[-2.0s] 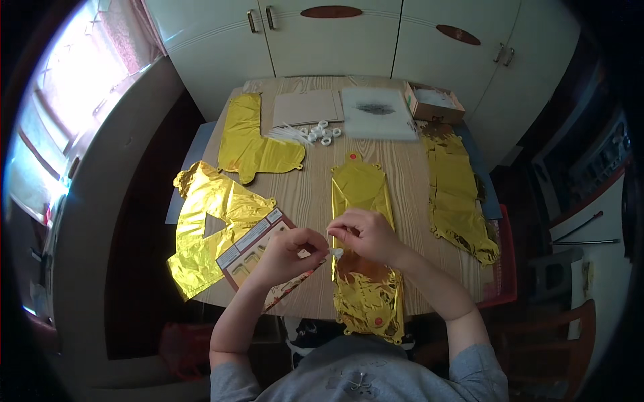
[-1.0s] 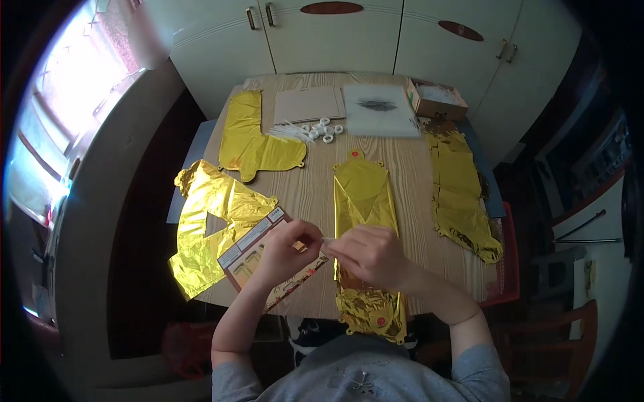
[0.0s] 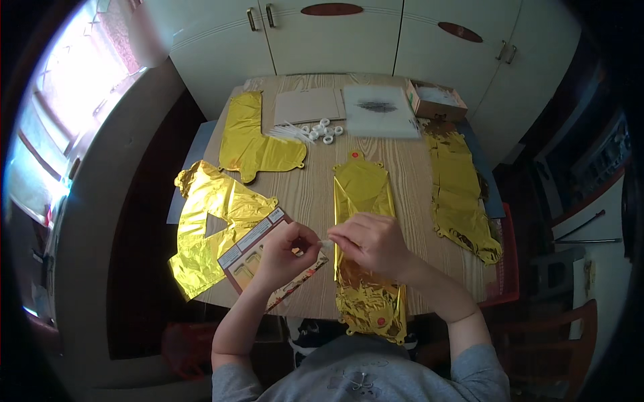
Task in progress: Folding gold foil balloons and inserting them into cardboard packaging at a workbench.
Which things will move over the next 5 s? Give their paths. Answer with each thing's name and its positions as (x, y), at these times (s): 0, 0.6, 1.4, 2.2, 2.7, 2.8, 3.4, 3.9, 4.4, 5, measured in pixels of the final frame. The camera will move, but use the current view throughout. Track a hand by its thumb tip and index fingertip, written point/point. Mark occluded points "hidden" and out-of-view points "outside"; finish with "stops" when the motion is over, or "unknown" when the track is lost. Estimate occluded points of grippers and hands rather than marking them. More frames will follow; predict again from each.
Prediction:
left hand: (317, 245)/(310, 241) (313, 240)/(303, 238) (320, 251)/(310, 247) (315, 241)/(302, 237) (316, 246)/(304, 241) (313, 240)/(300, 238) (316, 243)/(299, 240) (320, 245)/(306, 244) (316, 249)/(313, 245) (307, 305)/(289, 265)
right hand: (333, 240)/(336, 234) (330, 250)/(335, 247) (335, 241)/(337, 237) (328, 249)/(328, 244) (327, 242)/(331, 236) (323, 253)/(326, 247) (324, 245)/(319, 242) (325, 237)/(327, 233) (326, 237)/(326, 235) (326, 146)/(324, 143)

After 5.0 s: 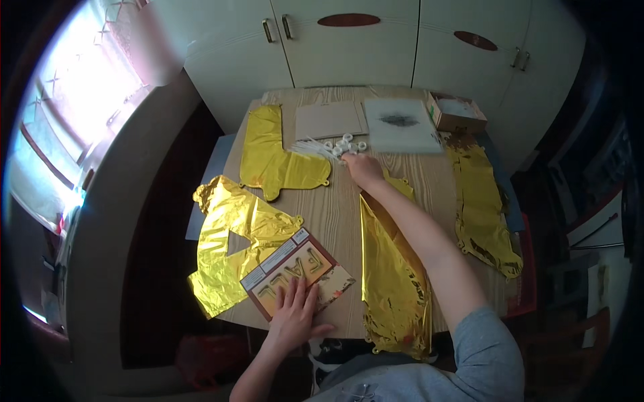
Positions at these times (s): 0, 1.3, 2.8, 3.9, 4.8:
printed FALL packaging card: (296, 277) (396, 225) (391, 233) (392, 232) (387, 237)
long folded gold foil balloon: (392, 263) (392, 263) (392, 263) (392, 263) (391, 232)
left hand: (332, 324)/(314, 285) (368, 251)/(374, 224) (371, 262)/(380, 246) (372, 262)/(380, 247) (354, 255)/(365, 244)
right hand: (348, 162)/(346, 159) (424, 237)/(429, 212) (411, 261)/(412, 238) (434, 343)/(416, 318) (410, 209)/(414, 204)

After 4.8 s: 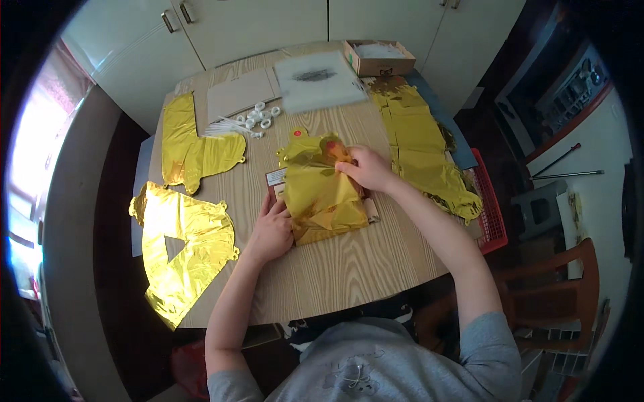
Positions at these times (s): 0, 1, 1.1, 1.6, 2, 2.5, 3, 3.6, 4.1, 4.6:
printed FALL packaging card: (320, 201) (323, 228) stops
long folded gold foil balloon: (322, 196) (320, 220) (320, 220) (322, 218) (322, 217) (323, 216) stops
left hand: (290, 228)/(300, 213) (363, 307)/(353, 270) (368, 308)/(357, 268) (369, 299)/(362, 258) (370, 299)/(365, 258) (365, 294)/(372, 253) (360, 286)/(366, 244) (361, 288)/(355, 233) stops
right hand: (339, 166)/(344, 160) (336, 202)/(343, 176) (336, 202)/(343, 175) (330, 188)/(333, 176) (332, 186)/(335, 178) (333, 184)/(337, 177) (335, 187)/(337, 160) (363, 248)/(360, 194) (364, 228)/(357, 198) (349, 204)/(350, 179)

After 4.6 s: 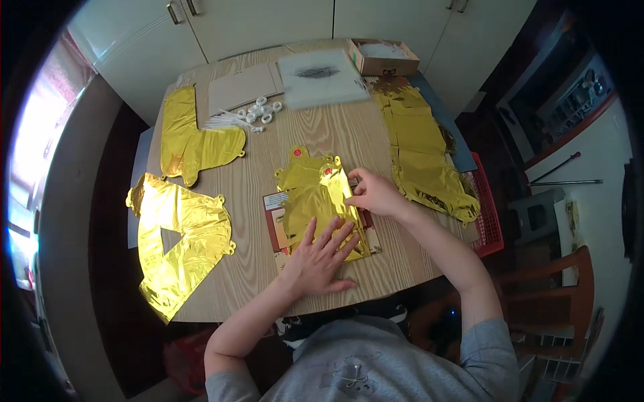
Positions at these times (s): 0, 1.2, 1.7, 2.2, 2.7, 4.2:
printed FALL packaging card: (320, 221) (320, 221) (320, 221) (320, 221) (320, 221) (392, 154)
long folded gold foil balloon: (318, 208) (317, 207) (317, 209) (318, 210) (319, 209) (329, 233)
left hand: (356, 285)/(356, 234) (355, 285)/(362, 240) (357, 284)/(364, 241) (357, 285)/(365, 243) (358, 284)/(365, 244) (354, 314)/(366, 274)
right hand: (348, 202)/(349, 177) (339, 189)/(339, 185) (341, 202)/(336, 189) (340, 195)/(329, 171) (309, 227)/(292, 214) (433, 129)/(428, 128)

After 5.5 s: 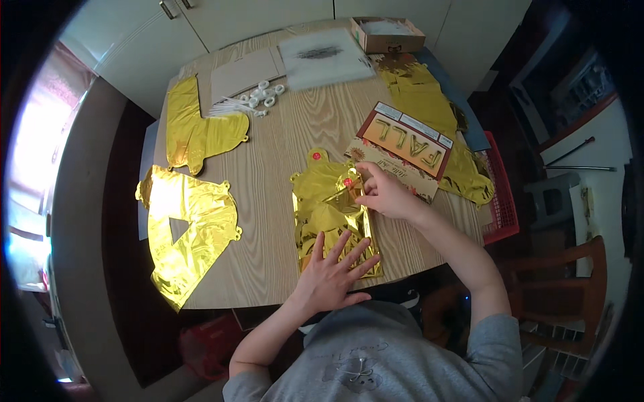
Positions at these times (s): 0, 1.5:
left hand: (372, 297)/(379, 255) (375, 269)/(382, 237)
right hand: (358, 199)/(357, 169) (349, 191)/(343, 161)

